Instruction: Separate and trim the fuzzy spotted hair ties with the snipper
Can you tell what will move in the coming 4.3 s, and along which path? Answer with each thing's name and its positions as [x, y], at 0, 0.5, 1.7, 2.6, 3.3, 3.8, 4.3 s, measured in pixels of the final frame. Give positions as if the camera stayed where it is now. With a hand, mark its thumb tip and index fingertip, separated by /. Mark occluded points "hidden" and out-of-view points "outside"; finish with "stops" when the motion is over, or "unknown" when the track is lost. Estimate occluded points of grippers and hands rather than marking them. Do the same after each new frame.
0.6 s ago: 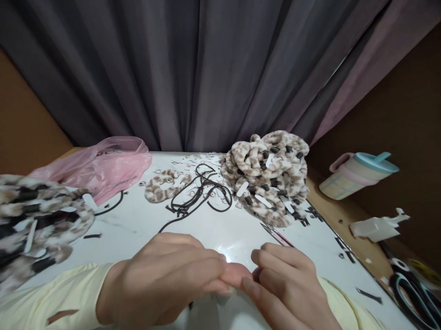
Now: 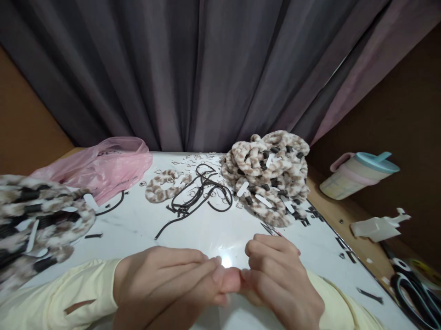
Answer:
left hand: [211, 295]/[240, 283] [202, 236]/[200, 246] [137, 199]/[123, 212] [132, 198]/[163, 198] [134, 248]/[137, 197] [126, 265]/[142, 195] [129, 250]/[149, 200]
right hand: [244, 259]/[252, 293] [201, 231]/[214, 242] [141, 203]/[142, 200] [154, 216]/[154, 222] [160, 226]/[144, 228] [161, 229]/[140, 227] [162, 233]/[146, 230]

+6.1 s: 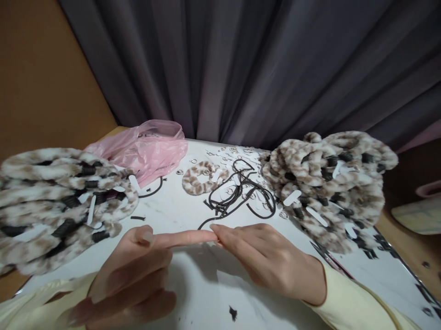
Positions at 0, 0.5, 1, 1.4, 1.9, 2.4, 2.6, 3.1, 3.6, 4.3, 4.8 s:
right hand: [234, 246]/[214, 228] [232, 254]/[212, 234] [226, 253]/[209, 234] [223, 248]/[200, 236] [227, 226]/[212, 233] [217, 265]/[204, 273] [219, 260]/[206, 276] [234, 267]/[212, 277] [230, 284]/[211, 271] [235, 290]/[214, 268] [227, 271]/[205, 265]

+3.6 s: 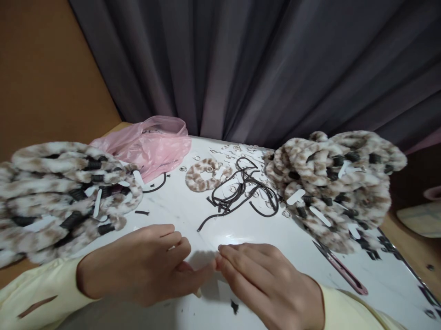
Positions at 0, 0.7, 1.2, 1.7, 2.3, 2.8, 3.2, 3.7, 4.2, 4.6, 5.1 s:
small bunch of fuzzy spotted hair ties: [206, 175] [206, 175] [206, 175] [206, 175] [206, 175] [206, 175] [206, 175] [203, 175] [216, 170] [232, 177] [212, 177]
left hand: [184, 259]/[215, 260] [177, 259]/[209, 257] [189, 264]/[209, 256] [186, 266]/[219, 261] [179, 261]/[221, 262] [199, 252]/[220, 247] [199, 226]/[222, 217] [185, 186]/[180, 200] [174, 181]/[162, 188] [179, 193]/[186, 175] [183, 191]/[187, 178]
right hand: [236, 278]/[216, 266] [240, 284]/[218, 263] [233, 265]/[210, 258] [247, 277]/[218, 265] [251, 279]/[222, 264] [233, 245]/[213, 247] [225, 211]/[219, 218] [214, 185]/[209, 185] [234, 162]/[227, 160] [246, 161]/[243, 156] [212, 185]/[202, 183]

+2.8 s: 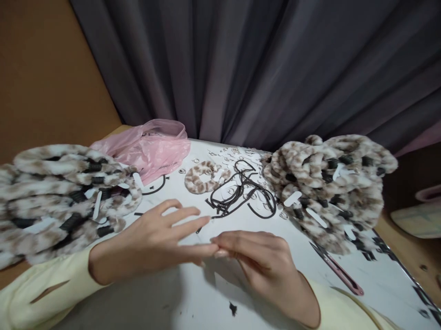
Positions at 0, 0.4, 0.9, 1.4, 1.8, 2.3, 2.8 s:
small bunch of fuzzy spotted hair ties: [205, 177] [205, 177] [202, 177] [215, 173] [230, 179] [211, 179] [226, 168]
left hand: [197, 252]/[218, 247] [198, 227]/[220, 218] [184, 188]/[179, 201] [173, 183]/[161, 190] [178, 195]/[185, 177] [182, 193]/[186, 180] [184, 187]/[179, 200]
right hand: [231, 245]/[211, 247] [223, 212]/[217, 220] [213, 187]/[208, 187] [232, 164]/[225, 163] [243, 164]/[240, 159] [210, 187]/[201, 185] [237, 168]/[229, 159]

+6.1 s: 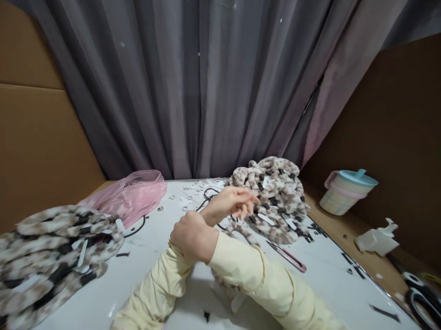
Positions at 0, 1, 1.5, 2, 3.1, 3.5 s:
left hand: [254, 197]/[255, 205] [228, 174]/[209, 188] [220, 167]/[226, 173] [216, 176]/[210, 212] [223, 169]/[254, 186] [224, 163]/[257, 173]

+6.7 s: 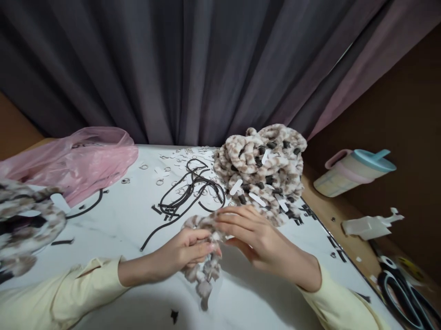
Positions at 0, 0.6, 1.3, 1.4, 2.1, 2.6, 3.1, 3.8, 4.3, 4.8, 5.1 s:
small bunch of fuzzy spotted hair ties: [204, 255] [204, 254] [206, 245] [207, 245] [208, 244] [205, 240] [205, 241] [205, 242] [195, 231] [199, 247] [200, 246]
left hand: [219, 242]/[216, 257] [215, 241]/[208, 253] [213, 261]/[225, 253] [216, 264]/[224, 255] [206, 274]/[220, 260] [207, 261]/[214, 257] [212, 246]/[217, 255] [198, 235]/[215, 235] [211, 263]/[212, 261] [223, 230]/[227, 249] [233, 234]/[226, 244]
right hand: [230, 237]/[211, 229] [224, 230]/[219, 241] [223, 235]/[224, 247] [224, 237]/[224, 249] [221, 237]/[226, 247] [225, 236]/[227, 251] [226, 233]/[226, 245] [244, 240]/[235, 240] [222, 231]/[220, 262] [225, 256]/[229, 262] [224, 250]/[231, 259]

